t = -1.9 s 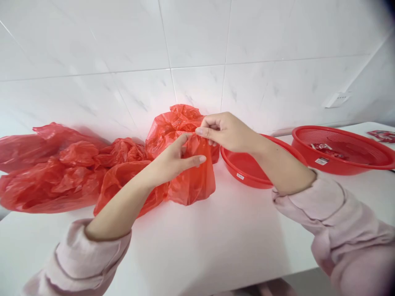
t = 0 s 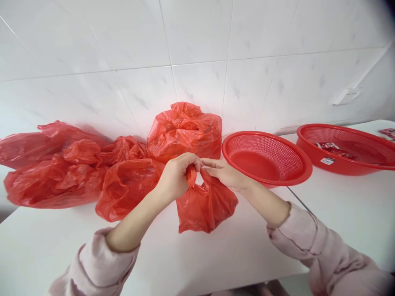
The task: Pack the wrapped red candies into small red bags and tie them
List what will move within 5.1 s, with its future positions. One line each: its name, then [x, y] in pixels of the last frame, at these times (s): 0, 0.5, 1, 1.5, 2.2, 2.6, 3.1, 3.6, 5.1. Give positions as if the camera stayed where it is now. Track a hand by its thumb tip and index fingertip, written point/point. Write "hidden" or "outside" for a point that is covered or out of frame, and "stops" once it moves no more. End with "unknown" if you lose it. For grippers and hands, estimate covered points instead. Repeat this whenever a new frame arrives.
small red plastic bag: [204, 204] [193, 207] [192, 204] [198, 210] [199, 209] [199, 210] [200, 210] [200, 211] [193, 210]
left hand: [191, 172]/[198, 174] [178, 196]/[184, 194] [174, 196]/[179, 200] [183, 198]/[183, 206] [182, 200]/[183, 205] [182, 202]/[184, 205] [183, 204]/[185, 205] [182, 206]/[184, 205] [164, 213]/[165, 226]
right hand: [200, 168]/[194, 169] [214, 171]/[217, 179] [206, 181]/[208, 187] [203, 186]/[206, 190] [207, 187]/[208, 190] [207, 188]/[208, 190] [207, 188]/[208, 190] [207, 188]/[208, 190] [219, 177]/[227, 187]

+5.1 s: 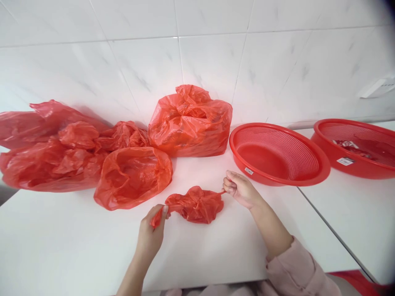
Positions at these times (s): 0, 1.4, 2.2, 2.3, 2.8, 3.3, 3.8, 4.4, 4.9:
small red plastic bag: [196, 205] [205, 251] [212, 232] [213, 228] [201, 209] [198, 226] [201, 233] [200, 231] [205, 244]
left hand: [165, 206]/[166, 219] [195, 226]/[200, 215] [207, 210]/[210, 215] [207, 206]/[212, 203] [205, 220]/[204, 217] [199, 217]/[192, 216] [195, 211]/[195, 210] [197, 214]/[197, 211] [202, 214]/[202, 217]
right hand: [226, 172]/[233, 183] outside/[229, 295] [214, 192]/[211, 195] [222, 182]/[223, 185] [218, 214]/[214, 213] [206, 218]/[203, 210] [202, 213]/[199, 210] [207, 218]/[203, 216] [217, 209]/[212, 215]

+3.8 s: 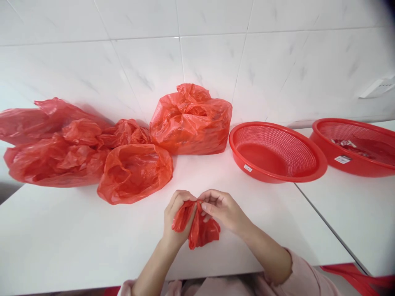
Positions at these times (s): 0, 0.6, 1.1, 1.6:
small red plastic bag: [201, 224] [199, 223] [203, 235] [203, 223]
left hand: [194, 205]/[194, 203] [196, 207]/[196, 205] [201, 206]/[202, 210] [188, 201]/[193, 200]
right hand: [201, 206]/[198, 203] [206, 211]/[202, 209] [216, 202]/[211, 207] [219, 213]/[214, 216]

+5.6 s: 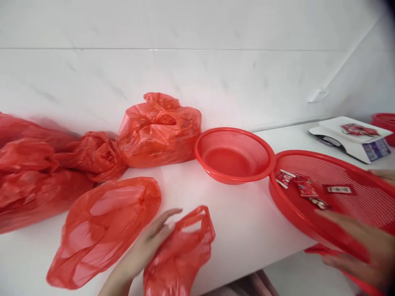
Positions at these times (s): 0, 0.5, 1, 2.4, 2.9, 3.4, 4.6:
small red plastic bag: [179, 255] [242, 174] [214, 191] [202, 200] [195, 217] [201, 218] [218, 228]
left hand: [175, 219]/[181, 213] [240, 157]/[241, 152] [213, 165]/[213, 161] [193, 189]/[192, 188] [183, 203]/[176, 203] [158, 215]/[152, 221] [201, 230]/[203, 232]

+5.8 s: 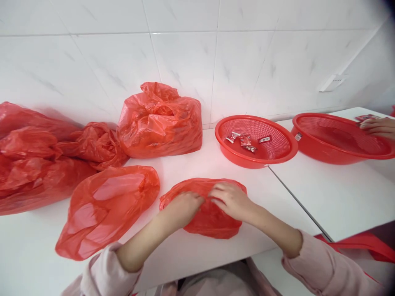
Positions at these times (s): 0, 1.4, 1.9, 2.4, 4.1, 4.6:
small red plastic bag: [207, 210] [209, 200] [205, 203] [206, 216] [211, 207] [210, 206]
red candy with white wrapper ends: [233, 137] [230, 141] [220, 162] [197, 189] [202, 202] [202, 202]
left hand: [196, 208]/[205, 208] [185, 192]/[190, 187] [186, 191]/[189, 180] [187, 189]/[186, 199] [186, 196]/[191, 183] [187, 194]/[191, 183]
right hand: [214, 200]/[208, 199] [232, 146]/[226, 142] [222, 166]/[216, 162] [199, 196]/[196, 186] [249, 156]/[250, 152] [250, 160]/[250, 152]

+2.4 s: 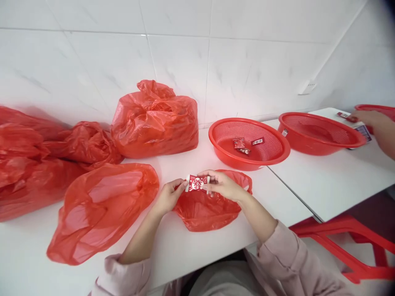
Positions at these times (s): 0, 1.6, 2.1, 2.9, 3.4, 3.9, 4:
small red plastic bag: [210, 206] [213, 198] [212, 197] [214, 195] [202, 192] stops
red candy with white wrapper ends: [197, 183] [202, 197] stops
pink-red candy with white label: [245, 151] [245, 151] [244, 149] [250, 140] [195, 165] [191, 171] [191, 170]
left hand: [189, 182]/[187, 193] [188, 190]/[191, 178] [188, 189]/[191, 178] [190, 186]/[191, 176] [180, 180]/[182, 173] [182, 179]/[189, 181] [184, 180]/[189, 183]
right hand: [201, 187]/[198, 179] [244, 151]/[245, 148] [246, 155]/[244, 147] [246, 145]/[250, 143] [205, 173]/[201, 175] [202, 180]/[197, 181] [201, 181]/[196, 181]

